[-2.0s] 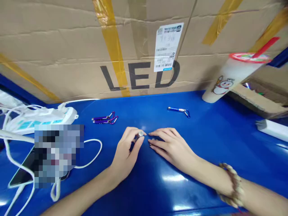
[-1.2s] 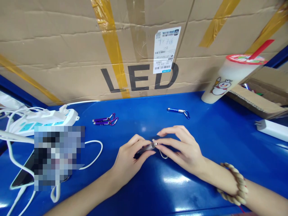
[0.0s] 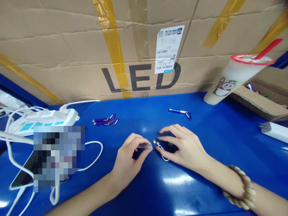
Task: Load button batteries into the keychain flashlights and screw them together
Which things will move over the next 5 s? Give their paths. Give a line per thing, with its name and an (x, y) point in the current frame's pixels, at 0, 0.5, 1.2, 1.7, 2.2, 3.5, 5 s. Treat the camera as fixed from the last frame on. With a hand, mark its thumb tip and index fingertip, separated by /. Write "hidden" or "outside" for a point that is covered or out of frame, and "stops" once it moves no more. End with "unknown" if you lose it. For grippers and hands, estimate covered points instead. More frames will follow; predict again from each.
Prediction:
silver flashlight body: (145, 146) (145, 146) (147, 146) (147, 149) (142, 142) (148, 155) (153, 153)
button battery: (158, 143) (154, 145) (153, 149) (154, 146) hidden hidden hidden
button battery: (154, 142) (154, 142) (154, 142) (154, 142) (154, 142) (155, 151) hidden
left hand: (149, 146)/(150, 146) (147, 147)/(151, 146) (150, 148)/(152, 145) (153, 152)/(153, 147) (145, 142)/(145, 142) (154, 155)/(153, 155) (155, 156)/(159, 153)
right hand: (159, 146)/(159, 141) (155, 149)/(155, 144) (155, 149)/(154, 149) (161, 149)/(157, 148) (155, 150)/(150, 137) (161, 153)/(155, 149) (162, 151)/(160, 144)

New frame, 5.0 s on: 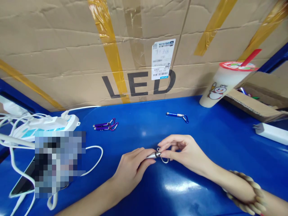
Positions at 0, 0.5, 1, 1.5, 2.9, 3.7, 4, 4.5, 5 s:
silver flashlight body: (151, 156) (155, 164) (158, 165) (152, 159) (154, 162) (152, 163) (148, 156) (149, 158) (150, 164)
silver flashlight end cap: (158, 154) (161, 164) (161, 164) (156, 156) (158, 162) (159, 163) (155, 155) (156, 158) (159, 163)
left hand: (153, 158)/(157, 156) (156, 167)/(158, 163) (154, 165)/(162, 163) (154, 159)/(158, 165) (153, 163)/(153, 168) (153, 164)/(159, 161) (151, 157)/(155, 154) (153, 159)/(158, 156) (155, 165)/(155, 168)
right hand: (159, 153)/(157, 146) (159, 166)/(160, 155) (157, 168)/(169, 157) (166, 153)/(160, 157) (155, 160)/(159, 160) (155, 160)/(161, 160) (160, 155)/(157, 149) (165, 152)/(158, 156) (162, 160)/(166, 161)

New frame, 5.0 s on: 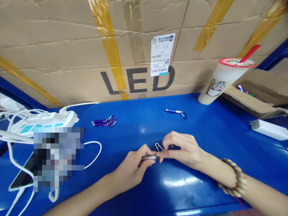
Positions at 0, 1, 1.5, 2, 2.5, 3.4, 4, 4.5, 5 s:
silver flashlight body: (148, 158) (150, 160) (149, 160) (149, 158) (148, 158) (139, 143) (137, 141) (140, 149) (141, 146)
silver carabiner clip: (159, 147) (159, 147) (159, 147) (159, 147) (159, 147) (159, 147) (160, 149) (157, 157) (156, 152)
silver flashlight end cap: (157, 157) (158, 160) (157, 160) (156, 157) (156, 157) (145, 138) (139, 136) (141, 140) (141, 139)
left hand: (153, 159)/(153, 162) (154, 160)/(154, 166) (154, 159)/(153, 164) (150, 159)/(151, 163) (151, 158)/(154, 158) (144, 141)/(145, 141) (141, 138)/(142, 154) (152, 150)/(144, 156) (150, 147)/(148, 156)
right hand: (160, 154)/(164, 155) (161, 158)/(159, 162) (160, 156)/(160, 159) (158, 155)/(157, 159) (156, 156)/(157, 158) (157, 154)/(158, 140) (162, 147)/(157, 148) (153, 156)/(148, 153) (154, 150)/(153, 153)

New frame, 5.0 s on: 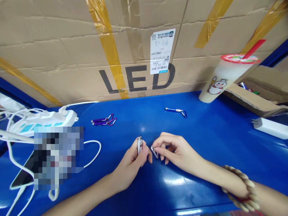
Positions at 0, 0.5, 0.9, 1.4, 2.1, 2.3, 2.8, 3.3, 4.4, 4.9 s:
silver flashlight body: (140, 146) (136, 143) (134, 145) (137, 149) (138, 150) (138, 151) (141, 147) (149, 153) (147, 151) (148, 156)
silver carabiner clip: (154, 152) (152, 150) (151, 151) (151, 154) (151, 154) (151, 154) (154, 142) (151, 146) (152, 143) (162, 147)
silver flashlight end cap: (140, 139) (136, 136) (135, 136) (138, 142) (140, 143) (139, 144) (142, 144) (152, 150) (149, 147) (156, 152)
left hand: (149, 147)/(147, 155) (147, 142)/(142, 151) (146, 143)/(138, 149) (147, 147)/(140, 154) (148, 149)/(140, 155) (149, 149)/(140, 155) (145, 146)/(144, 158) (152, 154)/(152, 163) (149, 151)/(148, 161) (154, 157)/(154, 155)
right hand: (153, 149)/(152, 153) (155, 151)/(153, 151) (156, 153)/(148, 147) (152, 157)/(147, 148) (153, 157)/(149, 151) (154, 156)/(149, 153) (157, 147)/(153, 141) (156, 151)/(151, 143) (159, 148)/(149, 141) (153, 153)/(146, 140)

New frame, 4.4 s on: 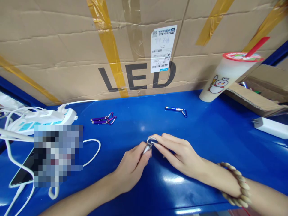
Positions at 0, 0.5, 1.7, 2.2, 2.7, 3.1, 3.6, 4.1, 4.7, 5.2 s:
silver flashlight body: (147, 149) (148, 155) (158, 138) (161, 140) (159, 140) (159, 141) (158, 142) (158, 141) (159, 139) (161, 139)
silver carabiner clip: (152, 142) (162, 147) hidden hidden hidden hidden hidden hidden hidden hidden
silver flashlight end cap: (149, 146) (155, 151) hidden hidden hidden hidden hidden hidden hidden hidden
left hand: (149, 150)/(148, 159) (154, 156)/(154, 153) (135, 134)/(140, 135) (131, 134)/(138, 130) (131, 135)/(139, 130) (132, 135)/(139, 131) stops
right hand: (159, 147)/(149, 140) (153, 152)/(146, 139) (156, 137)/(148, 138) (154, 143)/(150, 143) (154, 142)/(149, 143) (154, 144)/(149, 144) (153, 146)/(149, 145) (154, 144)/(149, 142) (154, 141)/(150, 141) (154, 141)/(151, 140)

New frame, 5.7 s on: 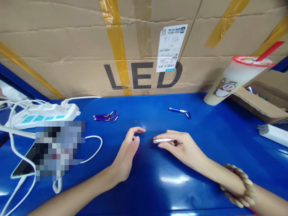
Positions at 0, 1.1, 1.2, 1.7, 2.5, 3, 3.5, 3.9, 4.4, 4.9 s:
silver flashlight body: (163, 140) (159, 143) (160, 142) (160, 140) (161, 144) (161, 141) (158, 144) (165, 124) (172, 113) (172, 113)
purple keychain flashlight: (106, 119) (106, 119) (106, 119) (106, 119) (106, 119) (106, 119) (106, 119) (106, 119) (107, 119) (126, 120)
left hand: (137, 134)/(144, 131) (137, 135)/(145, 132) (137, 135)/(145, 132) (138, 135)/(146, 132) (138, 135)/(145, 132) (139, 134)/(145, 132) (138, 134)/(146, 133) (132, 124)/(132, 117) (117, 122)/(110, 115) (129, 136)/(136, 125)
right hand: (157, 143)/(153, 143) (155, 144)/(150, 144) (155, 146)/(151, 143) (157, 143)/(151, 140) (155, 148)/(153, 147) (157, 142)/(151, 141) (160, 137)/(157, 147) (168, 127)/(162, 121) (180, 118)/(175, 119) (171, 127)/(165, 128)

